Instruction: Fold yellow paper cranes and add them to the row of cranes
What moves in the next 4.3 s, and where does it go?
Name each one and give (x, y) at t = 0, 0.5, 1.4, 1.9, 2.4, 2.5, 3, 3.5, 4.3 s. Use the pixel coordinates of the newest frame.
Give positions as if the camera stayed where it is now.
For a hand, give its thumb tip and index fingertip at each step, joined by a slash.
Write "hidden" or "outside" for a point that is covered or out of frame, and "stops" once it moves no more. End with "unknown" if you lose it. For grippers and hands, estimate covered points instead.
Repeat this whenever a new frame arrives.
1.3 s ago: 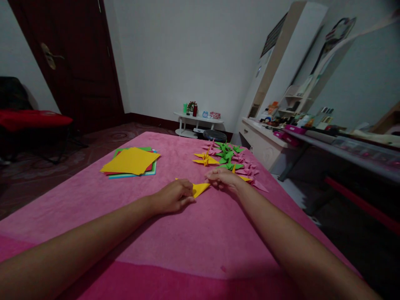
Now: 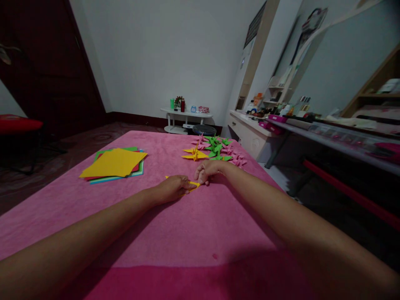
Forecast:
folded yellow paper: (193, 184) (194, 185) (187, 187) (180, 183) (180, 185) (180, 187) (180, 185) (184, 166) (182, 168)
left hand: (189, 191)/(197, 189) (191, 191)/(198, 189) (186, 196)/(193, 187) (177, 207)/(187, 199) (174, 213)/(185, 197) (172, 214)/(183, 198) (169, 204)/(174, 202) (181, 170)/(180, 176) (176, 175)/(175, 183)
right hand: (201, 184)/(197, 181) (205, 186)/(201, 181) (197, 187)/(202, 183) (187, 191)/(186, 179) (174, 225)/(185, 191) (182, 217)/(192, 188) (186, 186)/(192, 182) (184, 175)/(186, 168) (195, 162)/(187, 169)

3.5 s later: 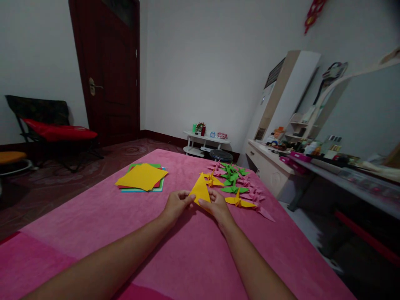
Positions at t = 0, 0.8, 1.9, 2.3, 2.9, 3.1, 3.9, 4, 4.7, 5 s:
folded yellow paper: (201, 191) (198, 193) (196, 187) (197, 184) (195, 198) (194, 198) (191, 200) (191, 200) (198, 203) (201, 203)
left hand: (198, 195)/(196, 200) (193, 199)/(190, 207) (183, 185)/(182, 191) (174, 177)/(182, 182) (193, 196)/(194, 197) (191, 195)/(190, 192) (191, 195)/(189, 192) (191, 196)/(189, 192) (192, 196)/(191, 194) (195, 199)/(194, 200)
right hand: (199, 200)/(202, 193) (212, 189)/(203, 195) (198, 200)/(197, 206) (199, 198)/(196, 204) (207, 189)/(201, 193) (204, 189)/(198, 194) (200, 190)/(195, 197) (200, 190)/(196, 197) (199, 201)/(197, 198) (201, 200)/(199, 200)

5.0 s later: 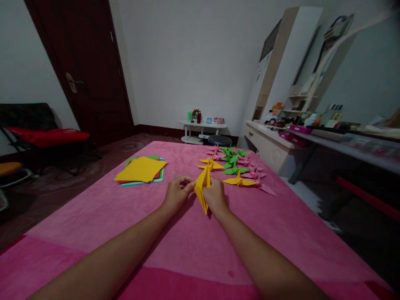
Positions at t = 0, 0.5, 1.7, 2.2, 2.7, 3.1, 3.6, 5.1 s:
folded yellow paper: (202, 187) (200, 187) (206, 189) (207, 194) (197, 181) (192, 178) (200, 186) (194, 184)
left hand: (196, 184)/(195, 185) (197, 189)/(204, 180) (198, 185)/(206, 175) (199, 201)/(209, 197) (196, 191)/(198, 189) (192, 182)/(191, 181) (196, 194)/(194, 194) (190, 175)/(187, 185)
right hand: (202, 184)/(200, 185) (205, 183)/(201, 182) (209, 188)/(209, 187) (208, 191)/(209, 189) (205, 172)/(200, 181) (197, 187)/(203, 166) (201, 200)/(200, 196) (200, 178)/(198, 181)

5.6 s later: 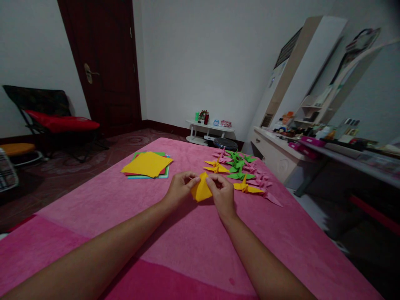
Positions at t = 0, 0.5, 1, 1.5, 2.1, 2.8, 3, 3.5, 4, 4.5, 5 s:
folded yellow paper: (202, 189) (203, 191) (202, 191) (200, 193) (200, 193) (204, 188) (202, 191) (197, 189) (208, 183) (206, 180) (205, 179)
left hand: (200, 179)/(200, 182) (204, 182)/(204, 187) (202, 180)/(202, 188) (199, 179)/(190, 188) (199, 180)/(191, 189) (202, 180)/(203, 184) (203, 182)/(204, 183) (201, 179)/(198, 175) (197, 172)/(203, 181) (203, 183)/(201, 184) (198, 177)/(195, 172)
right hand: (209, 179)/(207, 180) (209, 179)/(207, 182) (210, 179)/(208, 179) (209, 181)/(207, 183) (208, 182)/(206, 184) (213, 177)/(210, 179) (209, 180)/(207, 183) (206, 181)/(206, 181) (214, 179)/(215, 181) (214, 178)/(215, 178) (208, 182)/(208, 180)

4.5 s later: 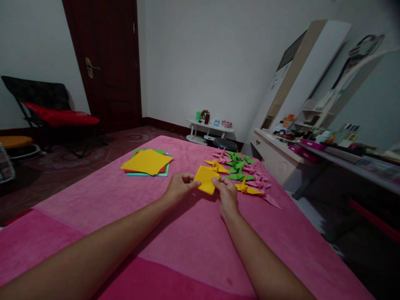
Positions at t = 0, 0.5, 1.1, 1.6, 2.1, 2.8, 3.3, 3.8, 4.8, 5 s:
folded yellow paper: (206, 180) (205, 179) (204, 181) (198, 183) (198, 184) (213, 198) (207, 189) (200, 190) (202, 168) (204, 170)
left hand: (203, 183)/(200, 184) (198, 176)/(195, 171) (199, 178)/(197, 174) (193, 173)/(192, 169) (193, 174)/(193, 170) (207, 189)/(207, 189) (200, 181)/(200, 182) (197, 175)/(198, 176) (199, 181)/(198, 181) (201, 182)/(202, 187)
right hand: (214, 178)/(215, 178) (208, 182)/(208, 180) (206, 185)/(205, 181) (211, 180)/(205, 183) (208, 183)/(204, 185) (213, 187)/(208, 183) (213, 184)/(211, 176) (214, 186)/(207, 178) (207, 179)/(208, 175) (204, 180)/(203, 185)

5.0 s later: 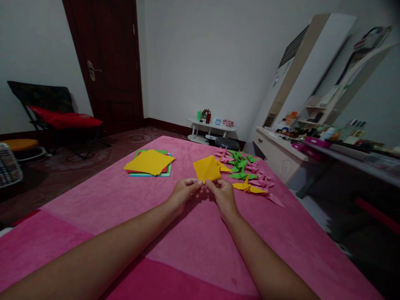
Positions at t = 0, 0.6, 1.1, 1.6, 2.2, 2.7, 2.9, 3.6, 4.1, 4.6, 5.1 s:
folded yellow paper: (207, 169) (206, 171) (207, 172) (206, 175) (206, 173) (204, 175) (205, 177) (204, 180) (205, 180) (208, 180) (207, 184)
left hand: (203, 182)/(205, 187) (204, 183)/(203, 191) (205, 184)/(203, 188) (198, 177)/(196, 183) (199, 174)/(200, 175) (199, 173)/(202, 179) (201, 175)/(203, 181) (204, 182)/(205, 185) (202, 178)/(203, 187) (207, 186)/(205, 178) (209, 186)/(208, 188)
right hand: (207, 180)/(206, 184) (214, 178)/(213, 185) (211, 180)/(211, 187) (205, 184)/(205, 184) (208, 182)/(210, 186) (214, 178)/(211, 188) (214, 179)/(214, 190) (217, 178)/(215, 188) (219, 177)/(216, 190) (215, 177)/(213, 178) (210, 181)/(210, 178)

